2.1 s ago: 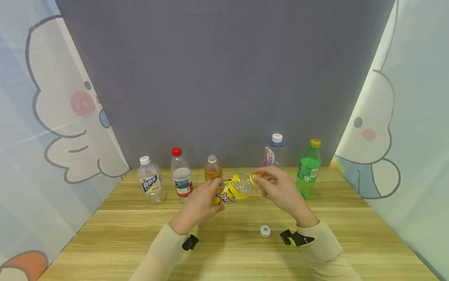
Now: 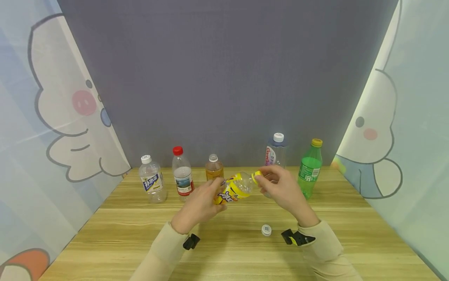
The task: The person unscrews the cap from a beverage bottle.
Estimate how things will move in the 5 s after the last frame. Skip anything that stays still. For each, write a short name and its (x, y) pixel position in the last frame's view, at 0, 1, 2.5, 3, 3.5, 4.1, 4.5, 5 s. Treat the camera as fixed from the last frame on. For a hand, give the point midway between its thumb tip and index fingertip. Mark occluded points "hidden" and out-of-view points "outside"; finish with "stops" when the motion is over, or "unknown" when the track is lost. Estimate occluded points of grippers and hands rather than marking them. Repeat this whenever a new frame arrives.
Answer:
yellow-labeled iced tea bottle: (231, 190) (233, 182) (239, 171) (239, 169) (241, 168) (245, 169) (245, 172) (244, 174)
yellow bottle cap: (257, 176) (266, 185) (281, 227) (281, 229) (282, 231) stops
left hand: (226, 199) (228, 195) (238, 179) (240, 176) (243, 174) (246, 174) (246, 178) (245, 180)
right hand: (257, 178) (265, 189) (281, 234) (281, 238) (282, 241) (284, 214) (287, 193) (291, 174)

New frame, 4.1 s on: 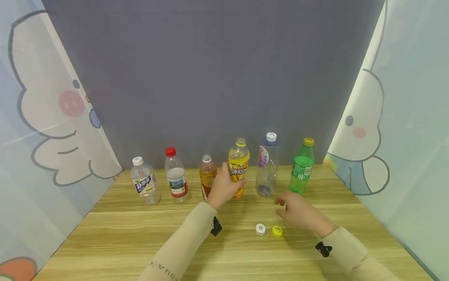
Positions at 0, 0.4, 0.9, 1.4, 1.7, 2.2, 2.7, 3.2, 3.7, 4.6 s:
left hand: (240, 174) (239, 178) (238, 180) (240, 181) (239, 182) (238, 180) (238, 180) (238, 180) (237, 180) (237, 189)
right hand: (277, 213) (280, 192) (283, 173) (283, 159) (283, 151) (282, 142) (276, 138) (271, 141) (272, 145) (272, 150)

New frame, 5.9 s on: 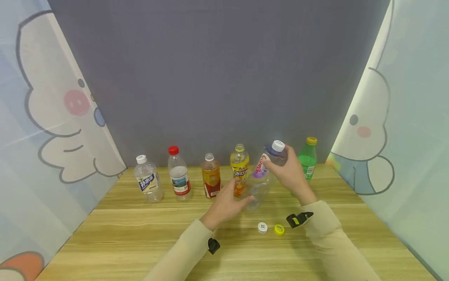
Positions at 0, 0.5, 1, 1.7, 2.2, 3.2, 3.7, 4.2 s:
clear Ganten water bottle: (264, 174) (254, 178) (247, 180) (244, 180) stops
white Ganten bottle cap: (278, 145) (272, 149) (267, 152) (264, 151) (264, 151) (267, 156) (270, 161) (268, 165)
left hand: (246, 189) (246, 189) (244, 189) (243, 191) (240, 192) (235, 192) (233, 192) (231, 191)
right hand: (273, 154) (265, 158) (259, 161) (256, 162) (256, 162) (268, 158) (270, 164) (270, 167)

